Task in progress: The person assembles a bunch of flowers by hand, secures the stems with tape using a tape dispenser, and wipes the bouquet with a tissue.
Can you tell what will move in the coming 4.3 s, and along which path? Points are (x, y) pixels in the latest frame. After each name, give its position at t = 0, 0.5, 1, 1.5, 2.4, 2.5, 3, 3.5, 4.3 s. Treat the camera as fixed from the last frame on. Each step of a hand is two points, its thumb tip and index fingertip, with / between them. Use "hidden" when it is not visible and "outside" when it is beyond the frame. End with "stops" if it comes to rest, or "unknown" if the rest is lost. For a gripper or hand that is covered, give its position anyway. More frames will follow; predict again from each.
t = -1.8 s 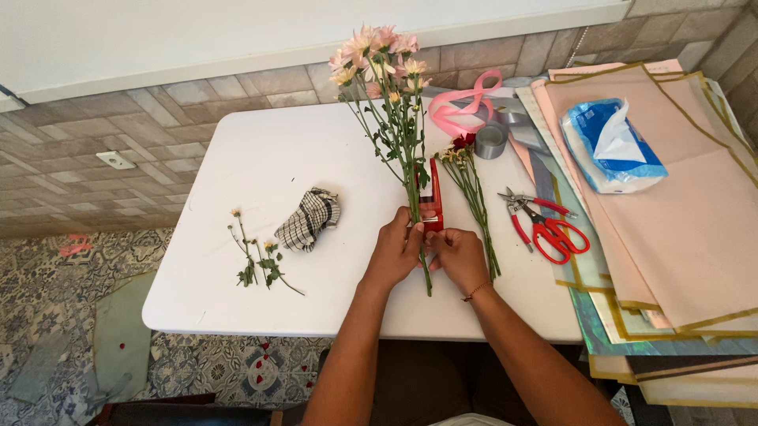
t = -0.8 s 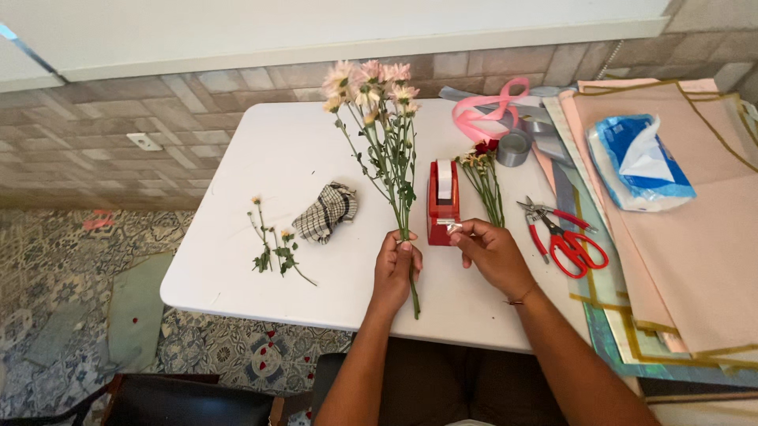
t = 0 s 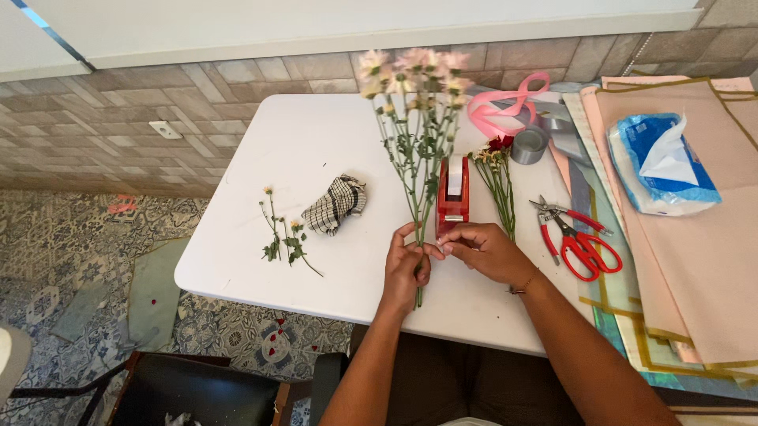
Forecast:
bunch of pink flowers: (416, 140) (447, 128) (469, 127) (472, 124) (479, 127) (480, 127) (482, 128) (486, 126) (493, 124)
left hand: (420, 251)/(421, 225) (424, 249)/(425, 233) (426, 255)/(440, 265) (419, 256)/(431, 264) (427, 257)/(436, 274) (423, 255)/(434, 276) (415, 250)/(430, 279) (422, 250)/(432, 277) (425, 246)/(427, 281)
right hand: (446, 246)/(441, 247) (437, 246)/(436, 248) (430, 235)/(429, 236) (437, 250)/(438, 256) (437, 252)/(443, 262) (440, 254)/(446, 262) (437, 251)/(447, 262) (440, 251)/(450, 263) (438, 242)/(448, 266)

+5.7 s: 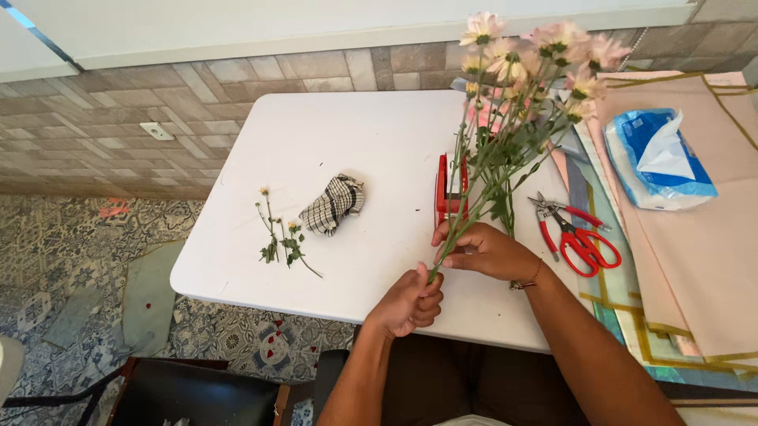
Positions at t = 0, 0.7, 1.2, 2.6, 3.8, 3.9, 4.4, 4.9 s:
bunch of pink flowers: (512, 133) (490, 128) (502, 125) (514, 122) (449, 117) (438, 119) (458, 123) (438, 140)
left hand: (421, 256)/(422, 296) (422, 257)/(428, 304) (426, 257)/(442, 281) (429, 265)/(432, 269) (444, 263)/(459, 276) (446, 264)/(461, 278) (466, 268)/(479, 279) (446, 217)/(448, 208)
right hand: (443, 262)/(436, 265) (442, 267)/(437, 265) (441, 260)/(441, 260) (440, 256)/(446, 255) (442, 237)/(458, 253) (441, 238)/(457, 252) (460, 226)/(447, 218) (452, 236)/(445, 234)

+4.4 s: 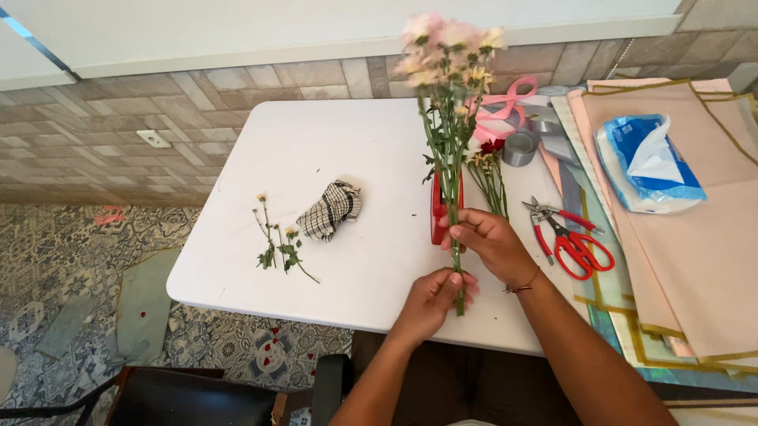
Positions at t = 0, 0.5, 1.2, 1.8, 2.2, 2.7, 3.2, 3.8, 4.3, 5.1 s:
bunch of pink flowers: (450, 128) (431, 145) (517, 143) (503, 171) (503, 172) (502, 173) (510, 149) (508, 151) (523, 148) (557, 138)
left hand: (460, 271)/(474, 282) (440, 221)/(442, 212) (429, 221)/(427, 218) (471, 233)/(444, 211) (472, 235)/(444, 208) (480, 262)/(469, 246) (496, 216)/(502, 203) (503, 216)/(507, 202) (506, 223)/(505, 202) (517, 246)/(505, 211)
right hand: (454, 229)/(441, 221) (446, 239)/(440, 237) (516, 209)/(514, 210) (505, 224)/(515, 223) (506, 228)/(517, 225) (505, 232)/(510, 235) (509, 224)/(506, 222) (509, 231)/(510, 217) (506, 238)/(508, 219) (520, 210)/(519, 214)

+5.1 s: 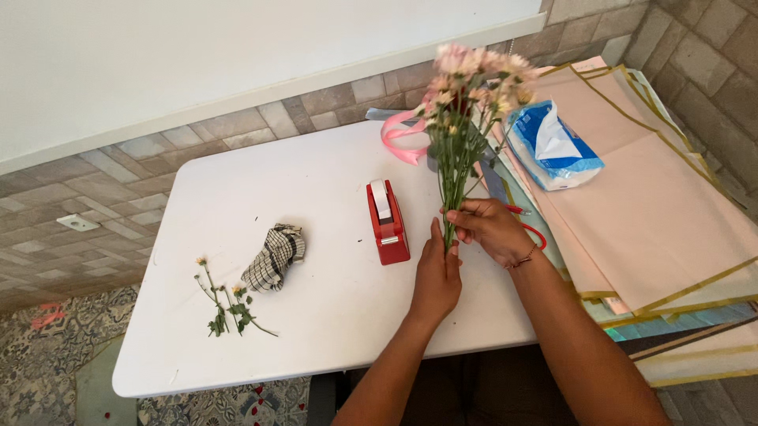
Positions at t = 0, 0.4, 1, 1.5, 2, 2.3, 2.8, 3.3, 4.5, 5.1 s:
bunch of pink flowers: (459, 142) (458, 137) (418, 174) (424, 185) stops
red tape dispenser: (386, 221) (386, 221) (386, 221) (386, 221) (386, 221) (383, 220) (385, 217) (400, 221) (664, 213) (666, 214)
left hand: (451, 249)/(433, 219) (443, 259)/(431, 218) (476, 262)/(468, 238) (484, 268)/(462, 247) (376, 259)/(369, 244) (359, 235)/(366, 220) (343, 239)/(363, 227) (368, 251)/(361, 238) (409, 265)/(408, 251) (410, 266)/(410, 253)
right hand: (446, 214)/(447, 218) (437, 207)/(444, 218) (436, 222)/(449, 234) (437, 220)/(454, 227) (438, 219)/(465, 205) (376, 257)/(399, 225) (379, 251)/(407, 225) (409, 252)/(427, 224) (671, 248)/(699, 223) (663, 250)/(709, 223)

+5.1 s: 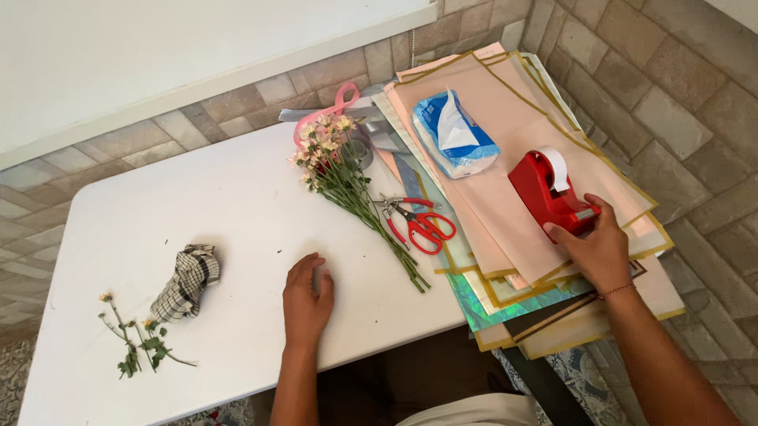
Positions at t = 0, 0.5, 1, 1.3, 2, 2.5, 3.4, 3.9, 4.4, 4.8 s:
red tape dispenser: (551, 194) (544, 197) (548, 195) (511, 192) (414, 161) (398, 166) (396, 169) (393, 174) stops
red-handled scissors: (424, 226) (424, 226) (424, 226) (424, 226) (421, 223) (401, 235) (388, 239) (390, 238) (395, 238) (397, 235)
red-handled pruning snips: (392, 208) (392, 208) (392, 208) (392, 208) (392, 208) (386, 202) (368, 203) stops
left hand: (323, 275)/(324, 261) (323, 277)/(324, 264) (325, 277)/(326, 264) (323, 277)/(324, 263) (446, 274)/(445, 256) (406, 276)/(412, 267) (392, 271)/(396, 265) (395, 273)/(398, 268) (392, 243)/(380, 227) (394, 243)/(379, 226)
right hand: (550, 228)/(586, 198) (559, 237)/(569, 219) (548, 221)/(581, 201) (515, 224)/(547, 197) (415, 189)/(439, 159) (397, 193)/(424, 167) (388, 195)/(416, 176) (388, 204)/(413, 182) (393, 204)/(420, 182) (390, 211)/(416, 182)

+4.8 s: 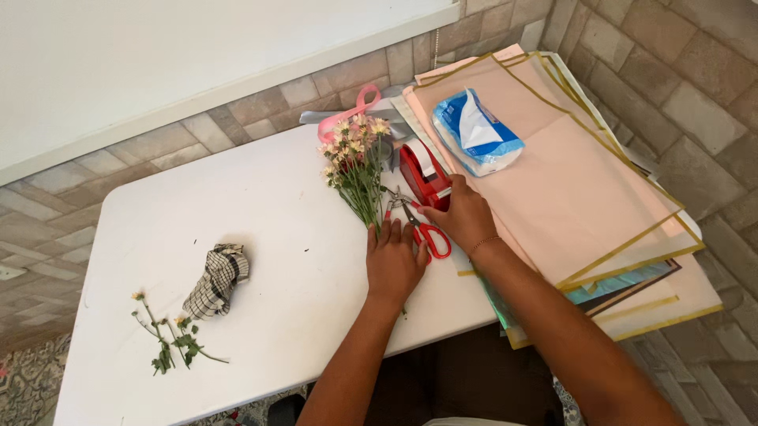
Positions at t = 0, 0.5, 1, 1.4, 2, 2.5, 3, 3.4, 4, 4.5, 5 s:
bunch of pink flowers: (360, 187) (361, 190) (361, 186) (359, 186) (361, 186) (360, 185) (357, 184) (355, 183) (355, 185) (315, 159) (297, 162)
blue tissue pack: (476, 133) (476, 133) (469, 126) (427, 114) (419, 120) (409, 120) stops
white tissue: hidden hidden hidden hidden hidden (414, 115) (422, 73) (438, 80) (383, 264) (361, 228) (344, 222)
left hand: (426, 241)/(410, 224) (411, 255)/(404, 234) (407, 258)/(402, 238) (400, 258)/(394, 239) (396, 248)/(377, 248) (385, 243)/(377, 254) (383, 243)/(374, 257) (377, 237)/(372, 241) (369, 227)/(372, 227) (346, 224)/(345, 214) (337, 222)/(330, 204)
right hand: (423, 209)/(448, 180) (504, 218)/(517, 208) (465, 156)/(507, 117) (431, 144)/(463, 105) (438, 144)/(448, 100) (430, 130)/(426, 118) (442, 56)/(445, 60) (466, 50)/(469, 57) (392, 259)/(389, 256) (350, 210)/(346, 208) (333, 199)/(331, 200)

